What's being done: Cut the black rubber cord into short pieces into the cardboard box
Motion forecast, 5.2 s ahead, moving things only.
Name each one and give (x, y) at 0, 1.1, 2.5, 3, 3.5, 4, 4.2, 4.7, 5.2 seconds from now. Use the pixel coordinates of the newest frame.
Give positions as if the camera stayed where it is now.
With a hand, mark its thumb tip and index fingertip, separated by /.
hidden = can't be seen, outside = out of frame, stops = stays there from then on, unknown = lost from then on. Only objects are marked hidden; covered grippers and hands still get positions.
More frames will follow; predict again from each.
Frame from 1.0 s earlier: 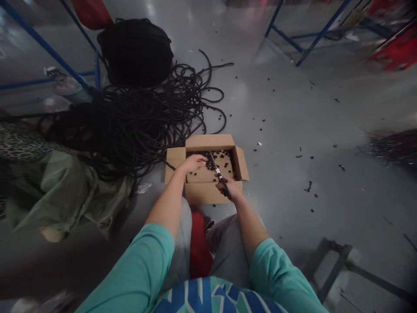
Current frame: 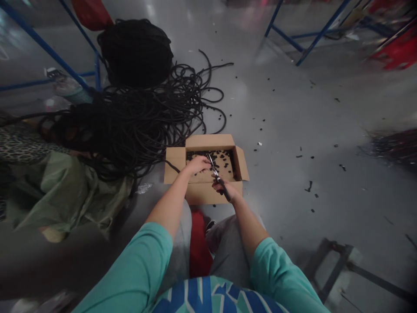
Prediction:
left hand: (211, 167)/(210, 166) (209, 168)/(207, 167) (206, 159)/(203, 157) (210, 168)/(209, 166) (210, 168)/(208, 170) (209, 170)/(207, 165) (209, 170)/(207, 168) stops

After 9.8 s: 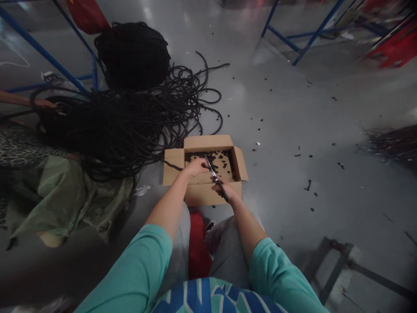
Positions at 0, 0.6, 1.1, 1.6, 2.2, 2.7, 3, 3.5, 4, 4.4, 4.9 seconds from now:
left hand: (208, 171)/(207, 169) (204, 164)/(206, 158) (205, 162)/(203, 158) (208, 167)/(208, 165) (209, 168)/(205, 171) (208, 168)/(205, 166) (209, 169)/(206, 167) (208, 168)/(205, 170) (206, 167)/(206, 167) (203, 162)/(204, 158) (209, 166)/(207, 165)

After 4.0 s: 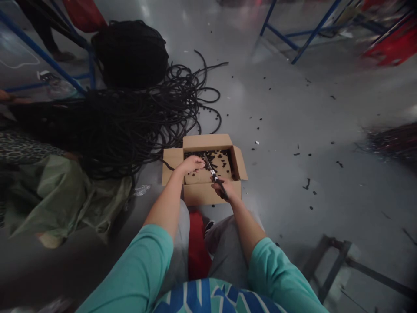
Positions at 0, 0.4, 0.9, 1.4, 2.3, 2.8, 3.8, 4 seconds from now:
left hand: (205, 167)/(206, 167) (203, 162)/(203, 158) (208, 166)/(206, 165) (210, 167)/(209, 165) (209, 168)/(208, 165) (207, 169)/(207, 168) (204, 164)/(202, 161) (204, 163)/(202, 161)

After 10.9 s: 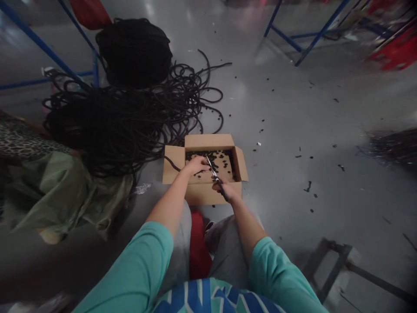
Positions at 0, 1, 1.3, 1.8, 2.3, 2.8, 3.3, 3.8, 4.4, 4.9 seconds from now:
black-handled scissors: (215, 176) (213, 175) (213, 176) (213, 175) (214, 175) (218, 174) (219, 174) (210, 180) (214, 191) (212, 192)
long black rubber cord: (202, 164) (202, 165) (201, 164) (200, 165) (200, 166) (194, 159) (171, 156) (136, 202) outside (152, 311)
left hand: (210, 169)/(207, 167) (210, 172)/(208, 170) (209, 171)/(207, 168) (207, 172)/(207, 171) (206, 172)/(207, 171) (202, 161)/(200, 159) (178, 147)/(177, 152) (135, 192)/(142, 196) outside outside/(169, 288)
right hand: (214, 188)/(211, 178) (213, 189)/(210, 180) (212, 187)/(210, 180) (210, 187)/(210, 180) (212, 186)/(212, 180) (214, 184)/(214, 176) (214, 184)/(215, 177) (205, 196)/(206, 186) (208, 201)/(208, 196) (204, 201)/(207, 196)

